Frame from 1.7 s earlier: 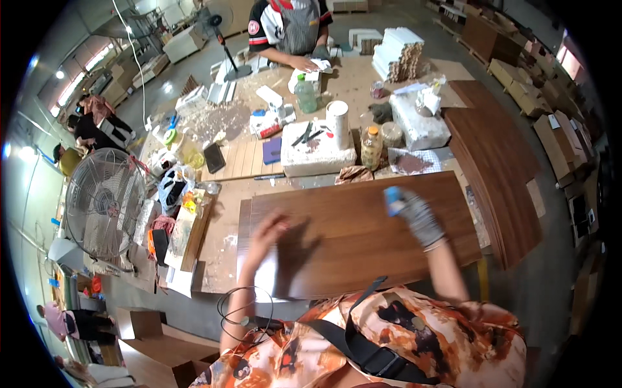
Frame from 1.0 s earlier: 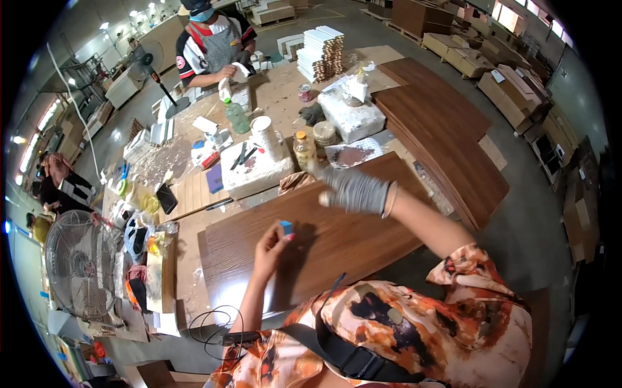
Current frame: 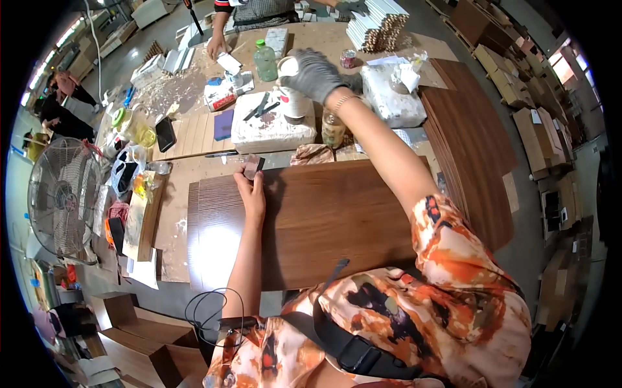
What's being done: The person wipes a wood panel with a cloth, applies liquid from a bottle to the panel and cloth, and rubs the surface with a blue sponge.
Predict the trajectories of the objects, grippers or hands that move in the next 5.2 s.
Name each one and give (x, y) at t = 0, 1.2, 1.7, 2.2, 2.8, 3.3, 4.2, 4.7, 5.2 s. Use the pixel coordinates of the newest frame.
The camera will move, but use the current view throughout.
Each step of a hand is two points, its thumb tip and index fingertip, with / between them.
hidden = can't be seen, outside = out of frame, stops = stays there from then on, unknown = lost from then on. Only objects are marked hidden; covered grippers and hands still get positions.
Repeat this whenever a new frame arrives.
blue sponge block: (252, 168) (275, 160) (277, 161) (278, 162) (282, 155) (280, 159) (277, 162) stops
white Pepsi paper cup: (293, 89) (284, 148) stops
orange-capped plastic bottle: (332, 128) (332, 128) (340, 126) (341, 124) (348, 122) (335, 124) stops
left hand: (263, 170)/(253, 162) (283, 166)/(272, 153) (281, 168)/(270, 156) (282, 168)/(271, 157) (282, 166)/(272, 154) (285, 167)/(273, 155) (281, 169)/(274, 155) (284, 168)/(276, 154) (282, 172)/(274, 160)
right hand: (289, 81)/(300, 53) (316, 94)/(318, 93) (327, 102)/(321, 100) (326, 93)/(322, 91) (327, 85)/(333, 81) (307, 153)/(296, 145) (313, 144)/(309, 144) (313, 145)/(308, 145) (303, 151)/(298, 150)

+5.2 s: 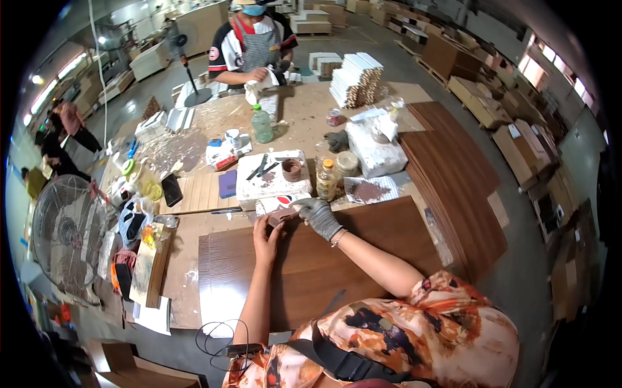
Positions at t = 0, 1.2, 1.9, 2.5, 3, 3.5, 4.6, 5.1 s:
blue sponge block: (276, 218) (280, 214) (280, 214) (276, 211) (267, 214) (264, 219) (274, 214) (345, 240)
white Pepsi paper cup: (280, 204) (280, 204) (280, 204) (289, 192) (314, 165) (279, 159) (299, 160) (299, 160)
putty-covered spatula: (290, 211) (300, 205) (309, 177) hidden hidden hidden hidden hidden
left hand: (280, 224)/(272, 214) (283, 222)/(274, 211) (283, 222)/(275, 210) (279, 219)/(270, 207) (275, 219)/(268, 210) (269, 221)/(268, 212) (275, 221)/(280, 224) (339, 249)/(333, 247)
right hand: (298, 204)/(293, 204) (305, 194)/(301, 195) (314, 177)/(311, 177) (301, 186)/(309, 170) (324, 161)/(338, 144) (281, 146)/(283, 126) (400, 210)/(401, 204) (350, 246)/(347, 236)

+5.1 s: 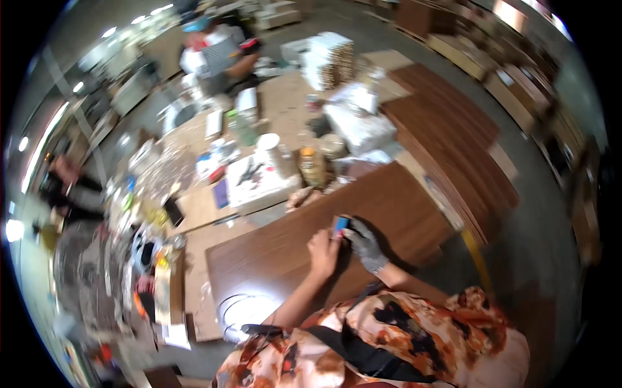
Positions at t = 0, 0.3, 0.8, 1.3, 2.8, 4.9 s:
blue sponge block: (340, 225) (342, 224) (459, 177) (415, 174) (382, 179) (373, 144)
brown wood panel: (328, 241) (328, 241) (328, 241) (318, 243) (311, 252) (309, 245)
left hand: (337, 235)/(332, 234) (334, 245)/(330, 240) (182, 254)/(178, 235) (173, 316)/(167, 309) (306, 267)/(296, 251) (338, 242)/(325, 221)
right hand: (345, 231)/(341, 221) (345, 220)/(339, 214) (445, 173)/(441, 172) (413, 171)/(419, 170) (378, 181)/(379, 176) (381, 149)/(379, 143)

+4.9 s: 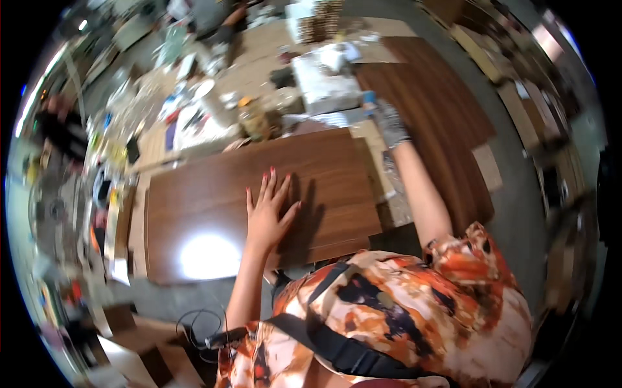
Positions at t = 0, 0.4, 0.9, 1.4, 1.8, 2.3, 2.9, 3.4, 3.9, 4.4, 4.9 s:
blue sponge block: (369, 100) (353, 125) (361, 162) (384, 232) (391, 213) (308, 223) (200, 249) (225, 245) (326, 227) (337, 228) (401, 214)
brown wood panel: (262, 202) (274, 193) stops
left hand: (301, 205)/(290, 175) (325, 224)/(320, 196) (322, 220)/(317, 192) unknown
right hand: (377, 107)/(376, 101) (356, 132)/(354, 118) (363, 170)/(363, 155) (386, 241)/(385, 221) (390, 225)/(392, 205) (312, 234)/(307, 212) (199, 261)/(193, 241) (228, 255)/(221, 237) (323, 239)/(323, 215) (336, 239)/(340, 218) (395, 221)/(404, 205)

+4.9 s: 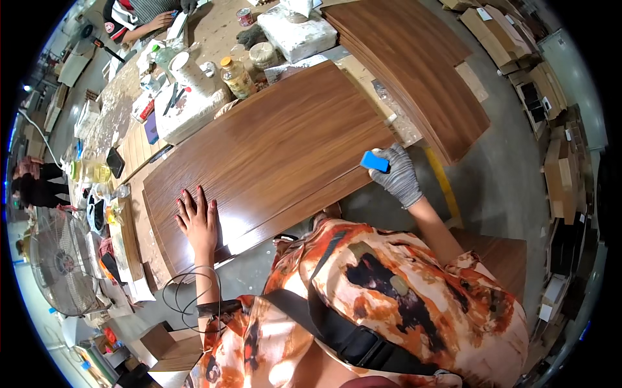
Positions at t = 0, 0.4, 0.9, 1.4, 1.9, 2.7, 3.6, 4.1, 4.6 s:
blue sponge block: (375, 162) (411, 146) (376, 126) (377, 125) (371, 129) (363, 113) (287, 94) (296, 88) (296, 88)
stained patterned cloth: (226, 108) (226, 108) (226, 108) (226, 108) (226, 108) (226, 108) (226, 108) (196, 135) (175, 149)
left hand: (212, 205)/(198, 189) (215, 213)/(201, 198) (211, 208)/(194, 196) (210, 206)/(189, 198) (206, 209)/(187, 201) (201, 216)/(183, 211) (201, 220)/(183, 215) (205, 213)/(187, 209) (108, 340)/(125, 326)
right hand: (372, 171)/(375, 152) (407, 151)/(412, 142) (379, 128)/(380, 117) (379, 124)/(376, 119) (375, 129)/(373, 124) (365, 113)/(364, 105) (283, 89)/(291, 80) (218, 123)/(232, 114) (220, 130)/(225, 118)

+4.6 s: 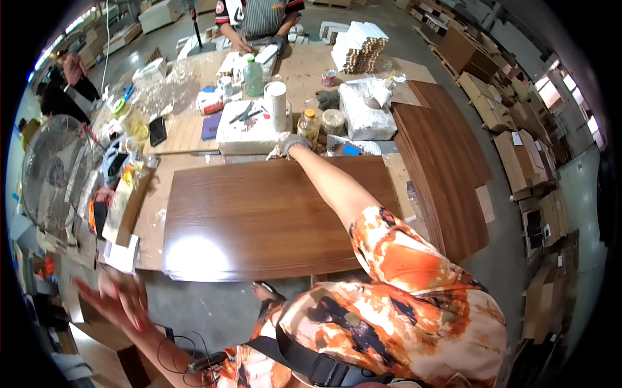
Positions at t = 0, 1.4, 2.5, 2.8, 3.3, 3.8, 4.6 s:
stained patterned cloth: (278, 151) (234, 234) (233, 220) (236, 213) (239, 204) (239, 1) (280, 180)
left hand: (79, 283)/(117, 282) (227, 245)/(230, 227) (192, 216)/(185, 204) unknown
right hand: (269, 157)/(276, 149) (239, 241)/(236, 221) (231, 244)/(228, 222) (229, 241)/(223, 220) (235, 218)/(231, 213) (246, 42)/(239, 24) (283, 191)/(280, 187)

